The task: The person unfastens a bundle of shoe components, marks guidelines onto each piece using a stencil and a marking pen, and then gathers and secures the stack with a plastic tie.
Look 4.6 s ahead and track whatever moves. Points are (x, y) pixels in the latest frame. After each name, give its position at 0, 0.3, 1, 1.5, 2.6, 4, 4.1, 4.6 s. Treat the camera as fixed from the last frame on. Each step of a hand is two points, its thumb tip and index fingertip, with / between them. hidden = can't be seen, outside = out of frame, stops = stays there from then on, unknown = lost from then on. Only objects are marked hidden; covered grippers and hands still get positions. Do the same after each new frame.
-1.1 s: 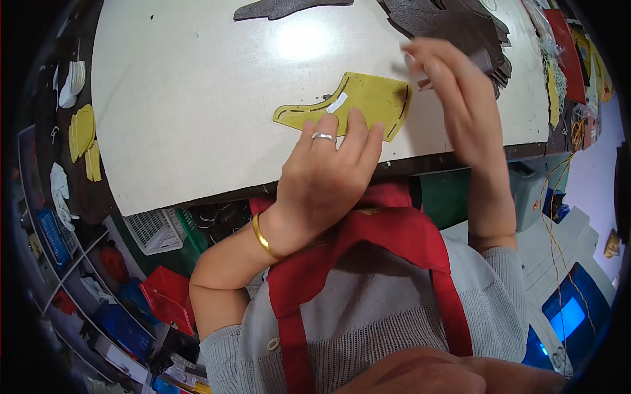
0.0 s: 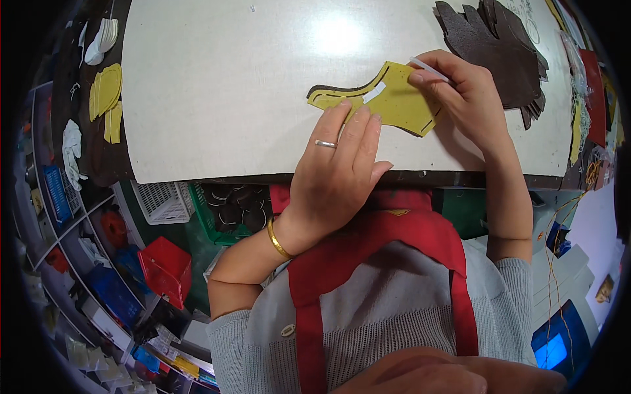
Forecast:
yellow slotted stencil: (392, 101) (394, 102) (394, 99) (375, 100) (402, 92) (571, 122) stops
thin silver marking pen: (432, 71) (433, 74) (443, 76) (373, 54) (468, 89) hidden hidden hidden
stack of dark brown leather pieces: (495, 54) (495, 54) (495, 54) (495, 54) (495, 54) (495, 54) (495, 54) (503, 83)
left hand: (381, 167)/(375, 118) (382, 167)/(374, 120) (366, 135)/(381, 111) (392, 149)/(400, 118) (386, 135)/(400, 116) (454, 75)/(520, 59) (447, 89)/(502, 75) (472, 153)/(490, 124)
right hand: (416, 74)/(415, 66) (418, 76)/(418, 70) (429, 82)/(435, 78) (336, 69)/(338, 69) (442, 91)/(435, 80) (507, 81)/(498, 67) (525, 50)/(511, 40) (507, 77)/(513, 60)

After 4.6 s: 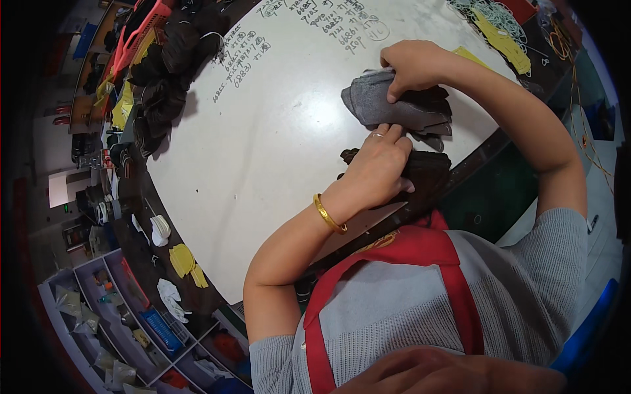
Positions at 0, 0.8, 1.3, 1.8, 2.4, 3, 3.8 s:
stack of dark brown leather pieces: (396, 102) (325, 111) (300, 102) (287, 109) (312, 115) (318, 154) (350, 167)
thin translucent plastic tie: hidden hidden hidden hidden hidden (361, 94) (374, 136)
left hand: (407, 185)/(403, 153) (341, 129)/(300, 94) (309, 136)/(267, 93) (308, 129)/(236, 101) (323, 134)/(289, 112) (309, 167)/(320, 132) (345, 182)/(330, 136)
right hand: (392, 98)/(392, 70) (319, 95)/(334, 96) (332, 66)/(323, 66) (286, 73)/(277, 74) (384, 35)/(388, 33) (352, 98)/(353, 120) (389, 186)/(347, 119)

